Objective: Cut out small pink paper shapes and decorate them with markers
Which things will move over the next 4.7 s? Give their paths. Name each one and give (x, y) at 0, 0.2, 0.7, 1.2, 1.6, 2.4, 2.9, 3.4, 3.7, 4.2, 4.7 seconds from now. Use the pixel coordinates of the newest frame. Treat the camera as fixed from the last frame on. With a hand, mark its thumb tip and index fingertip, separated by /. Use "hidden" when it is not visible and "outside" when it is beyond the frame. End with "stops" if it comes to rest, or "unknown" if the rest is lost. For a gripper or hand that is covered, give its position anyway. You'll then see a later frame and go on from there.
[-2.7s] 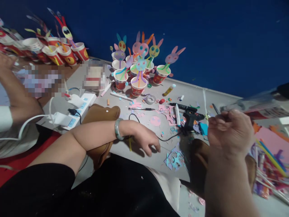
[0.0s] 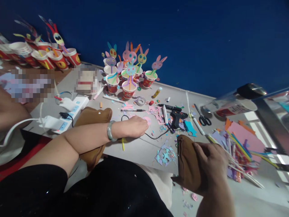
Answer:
brown fabric cushion: (192, 163) (194, 165) (191, 164) (190, 164) (192, 156) (178, 161) stops
small yellow paper piece: hidden hidden hidden hidden hidden (125, 141) (125, 140) (125, 140) (125, 139) (159, 125) (158, 126)
left hand: (144, 130)/(141, 130) (145, 132)/(141, 133) (143, 159)/(150, 158) (158, 114)/(161, 116) (156, 107)/(158, 110) (153, 100)/(153, 102) (153, 102)/(155, 104) (153, 103)/(156, 105) (154, 105)/(156, 107) (158, 131)/(153, 130) (159, 128)/(155, 127)

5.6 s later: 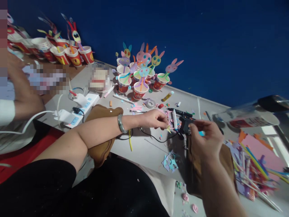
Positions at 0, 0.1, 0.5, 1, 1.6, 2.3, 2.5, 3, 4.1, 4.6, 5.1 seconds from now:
black-handled scissors: (208, 116) (208, 116) (213, 124) (215, 128) (223, 129) (196, 116) (191, 118) (192, 120) (187, 119) stops
small yellow paper piece: (168, 129) (169, 128) (169, 125) (170, 120) (172, 121) (170, 117) (171, 119) (170, 123) (167, 126) stops
left hand: (169, 127)/(166, 128) (168, 127)/(166, 128) (168, 125)/(167, 124) (171, 123)/(168, 122) (171, 121)/(170, 120) (172, 120)/(171, 118) (172, 118)/(169, 120) (172, 121)/(167, 125) (167, 126)/(165, 127) stops
right hand: (190, 123)/(193, 121) (197, 123)/(200, 122) (212, 128)/(216, 129) (216, 129)/(218, 129) (213, 135)/(224, 127) (187, 120)/(189, 111) (175, 123)/(181, 116) (171, 125)/(179, 119) (168, 128)/(176, 120) (170, 128)/(177, 120) (170, 129)/(178, 121)

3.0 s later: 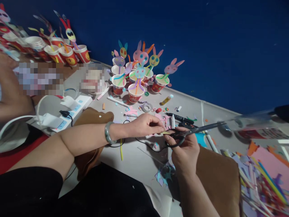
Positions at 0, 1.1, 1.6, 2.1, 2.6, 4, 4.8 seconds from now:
black-handled scissors: (189, 133) (182, 130) (184, 130) (185, 130) (186, 129) (162, 134) (163, 134)
small yellow paper piece: (164, 132) (161, 136) (162, 133) (163, 134) (164, 126) (166, 121) (165, 121)
left hand: (166, 130)/(161, 134) (161, 135)/(159, 135) (161, 136)/(158, 136) (161, 136)/(159, 134) (165, 126)/(160, 127) (164, 121)/(160, 122) (165, 122)/(160, 124)
right hand: (165, 135)/(175, 128) (162, 137)/(171, 128) (164, 137)/(173, 129) (164, 139)/(174, 130) (170, 135)/(175, 128) (152, 145)/(156, 134) (154, 144)/(158, 134)

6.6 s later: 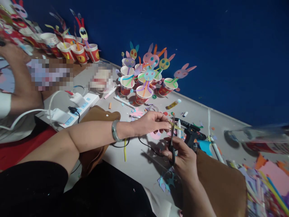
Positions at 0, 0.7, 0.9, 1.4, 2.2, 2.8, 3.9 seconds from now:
black-handled scissors: (172, 139) (172, 139) (172, 139) (172, 139) (171, 139) (191, 140) (191, 139)
small yellow paper piece: (174, 126) (172, 125) (171, 123) (170, 122) (170, 122) (168, 139) (168, 141)
left hand: (172, 127)/(168, 128) (172, 126)/(169, 127) (171, 126)/(168, 127) (170, 126)/(168, 126) (171, 126)/(167, 127) (168, 140)/(165, 141) (165, 142)/(163, 143)
right hand: (161, 149)/(165, 140) (162, 149)/(166, 140) (162, 149)/(165, 140) (162, 150)/(165, 141) (162, 147)/(165, 141) (171, 140)/(179, 136) (171, 140)/(180, 135)

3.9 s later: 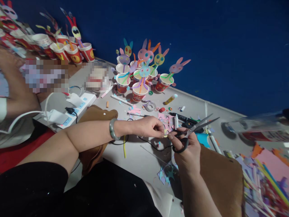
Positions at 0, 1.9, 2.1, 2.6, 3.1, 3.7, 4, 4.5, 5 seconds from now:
black-handled scissors: (188, 132) hidden (181, 140) (178, 141) (179, 140) (178, 140) (178, 140) (178, 140) (191, 134)
small yellow paper piece: (165, 135) (166, 129) stops
left hand: (163, 137)/(161, 137) (170, 127)/(164, 127) (170, 126)/(165, 127) (168, 126)/(166, 126) (168, 124)/(165, 125) (168, 127)/(165, 126) (168, 128)/(165, 126) (169, 127)/(165, 127) (171, 126)/(166, 130)

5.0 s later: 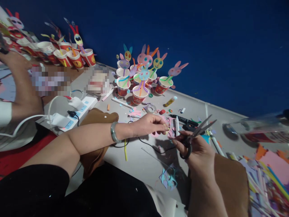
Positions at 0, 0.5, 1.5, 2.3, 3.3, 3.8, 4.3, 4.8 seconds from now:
black-handled scissors: (191, 136) (189, 137) (187, 136) (190, 133) (188, 130) (173, 131) (172, 132) (191, 133)
small yellow paper piece: (167, 131) (167, 136) (167, 136) (169, 135) (167, 137) (168, 136) stops
left hand: (172, 128)/(167, 132) (168, 135)/(164, 137) (166, 137)/(165, 138) (170, 131)/(170, 130) (165, 133)/(164, 136) (164, 162)/(159, 164) (164, 168)/(163, 169) (169, 131)/(165, 134)
right hand: (173, 141)/(179, 132) (169, 137)/(177, 130) (168, 137)/(177, 129) (170, 135)/(177, 129) (174, 133)/(178, 127) (168, 133)/(170, 128) (166, 135)/(168, 129) (176, 134)/(176, 128)

